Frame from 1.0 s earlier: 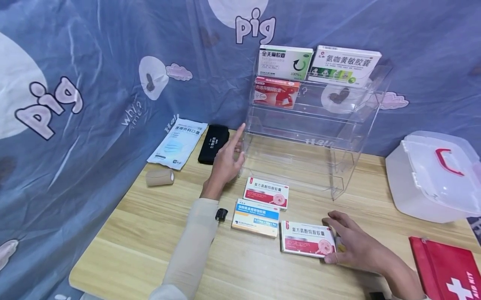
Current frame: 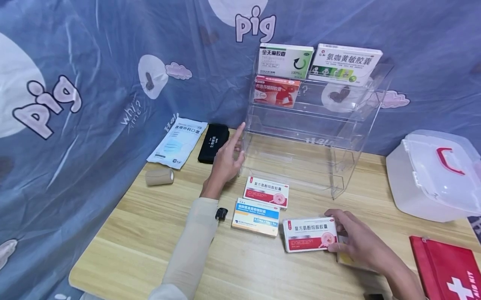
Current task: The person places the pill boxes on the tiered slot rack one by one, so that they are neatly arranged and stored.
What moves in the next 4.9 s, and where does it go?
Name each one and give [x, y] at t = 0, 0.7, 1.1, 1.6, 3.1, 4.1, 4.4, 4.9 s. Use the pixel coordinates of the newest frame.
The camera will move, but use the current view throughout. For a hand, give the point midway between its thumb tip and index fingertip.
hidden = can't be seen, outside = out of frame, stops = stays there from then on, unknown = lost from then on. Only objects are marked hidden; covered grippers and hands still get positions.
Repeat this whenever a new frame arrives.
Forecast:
red and white pill box: [310, 235] [309, 228] [309, 224] [317, 205] [354, 77] [326, 96] stops
right hand: [331, 235] [334, 226] [336, 221] [347, 204] [391, 71] [359, 86] stops

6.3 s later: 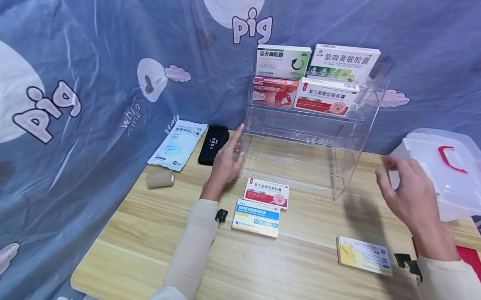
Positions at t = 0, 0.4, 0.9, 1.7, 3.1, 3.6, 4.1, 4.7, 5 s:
yellow and white pill box: [365, 255] [365, 255] [365, 256] [364, 256] [369, 217] [376, 169] [346, 124] [305, 125] [295, 126]
right hand: [391, 166] [382, 202] [380, 252] [382, 265] [399, 221] [410, 174] [379, 125] [330, 121] [319, 122]

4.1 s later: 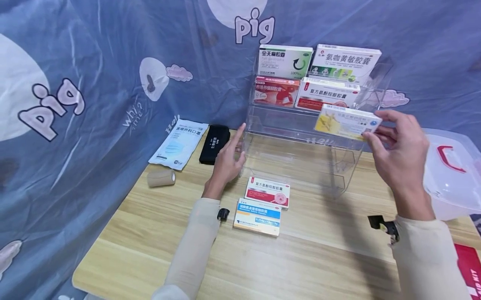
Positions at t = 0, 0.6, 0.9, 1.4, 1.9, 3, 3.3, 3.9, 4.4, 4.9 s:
yellow and white pill box: [347, 123] [307, 124] [297, 125] [285, 124] [278, 122] stops
right hand: [380, 125] [331, 121] [320, 121] [309, 120] [304, 122] [299, 175] [293, 188] [289, 196] [289, 202] [291, 200]

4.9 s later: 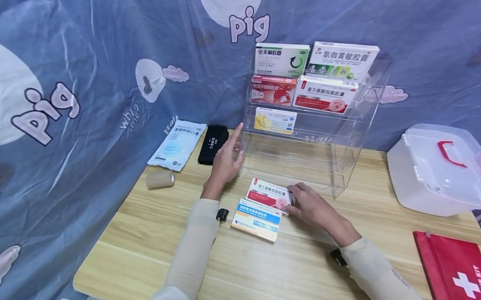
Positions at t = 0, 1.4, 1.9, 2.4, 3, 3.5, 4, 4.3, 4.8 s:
red and white pill box: [269, 196] [287, 177] [329, 129] [326, 114] [315, 124] stops
right hand: [291, 199] [314, 177] [364, 132] [361, 111] [348, 120] [347, 118] [348, 117] [345, 125] [315, 161]

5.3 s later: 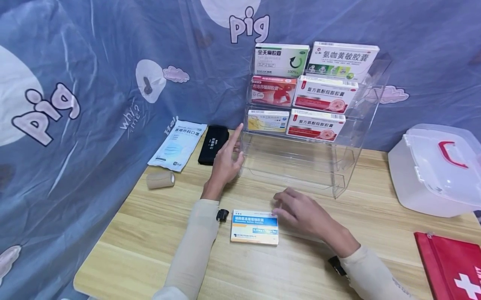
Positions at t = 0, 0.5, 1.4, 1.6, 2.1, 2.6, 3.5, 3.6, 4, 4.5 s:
blue, white and orange pill box: [255, 227] [254, 227] [253, 235] [255, 234] [267, 212] [309, 153] [301, 145] [299, 146] [281, 146] [266, 143]
right hand: [279, 207] [274, 229] [272, 231] [273, 229] [290, 207] [336, 155] [328, 141] [326, 143] [306, 145] [289, 144]

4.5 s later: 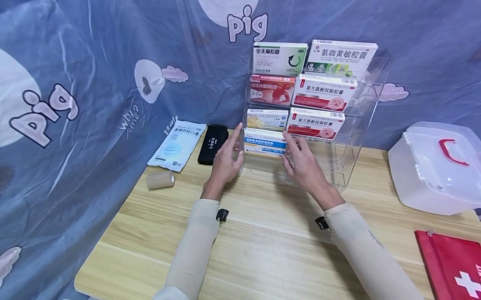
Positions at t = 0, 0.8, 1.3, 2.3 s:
right hand: [289, 143] [293, 148] [301, 152] [364, 146]

